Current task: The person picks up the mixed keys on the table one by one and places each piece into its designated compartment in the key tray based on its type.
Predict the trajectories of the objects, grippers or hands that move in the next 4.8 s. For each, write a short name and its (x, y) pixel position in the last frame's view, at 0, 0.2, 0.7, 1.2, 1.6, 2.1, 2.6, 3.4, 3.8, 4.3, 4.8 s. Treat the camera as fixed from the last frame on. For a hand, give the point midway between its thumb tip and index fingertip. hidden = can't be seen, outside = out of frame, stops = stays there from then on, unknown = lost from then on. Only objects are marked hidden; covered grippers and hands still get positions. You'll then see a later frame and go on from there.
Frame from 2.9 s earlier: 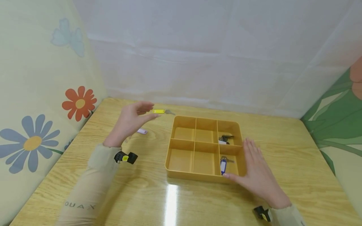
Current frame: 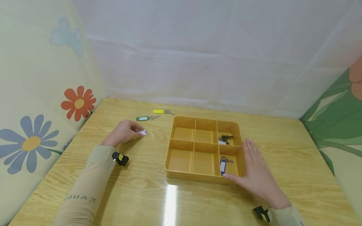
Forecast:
keys with pink tag: (142, 133) (143, 133) (141, 134) (141, 134) (141, 133) (142, 132) (143, 132) (145, 130) (146, 130) (148, 129) (150, 126)
left hand: (138, 133) (139, 133) (138, 131) (138, 130) (138, 129) (138, 128) (139, 127) (140, 126) (141, 125) (142, 123) (143, 122)

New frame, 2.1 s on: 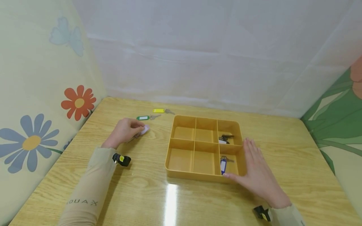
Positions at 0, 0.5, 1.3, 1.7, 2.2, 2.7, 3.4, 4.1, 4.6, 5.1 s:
keys with pink tag: (142, 132) (143, 131) (145, 130) (146, 129) (148, 128) (150, 125) (153, 123) (154, 121) (156, 121) (158, 121)
left hand: (138, 128) (139, 126) (140, 125) (141, 124) (142, 123) (143, 121) (146, 119) (148, 117) (150, 118) (152, 117)

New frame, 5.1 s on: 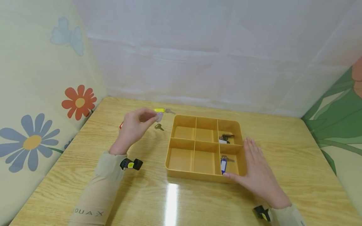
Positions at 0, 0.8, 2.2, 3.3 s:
keys with pink tag: (158, 121) (162, 119) (172, 119) (187, 121)
left hand: (152, 117) (156, 115) (167, 114) (184, 117)

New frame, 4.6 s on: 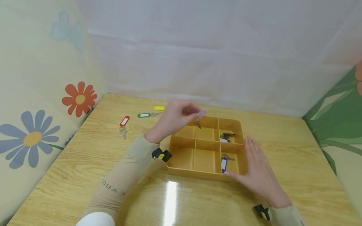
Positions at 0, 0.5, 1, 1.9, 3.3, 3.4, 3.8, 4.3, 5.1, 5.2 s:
keys with pink tag: (200, 117) (205, 120) (209, 117) (211, 119) (206, 129) stops
left hand: (197, 115) (203, 117) (206, 115) (209, 116) (196, 108) (194, 108) (191, 107) (185, 107) (171, 111) (168, 111)

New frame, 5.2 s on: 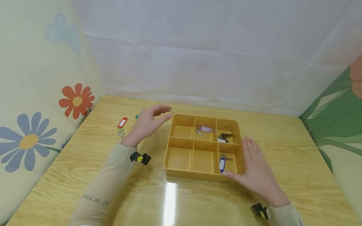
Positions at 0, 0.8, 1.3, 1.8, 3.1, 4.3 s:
left hand: (166, 112) (154, 114) (147, 112) (139, 109) (117, 113) (117, 118)

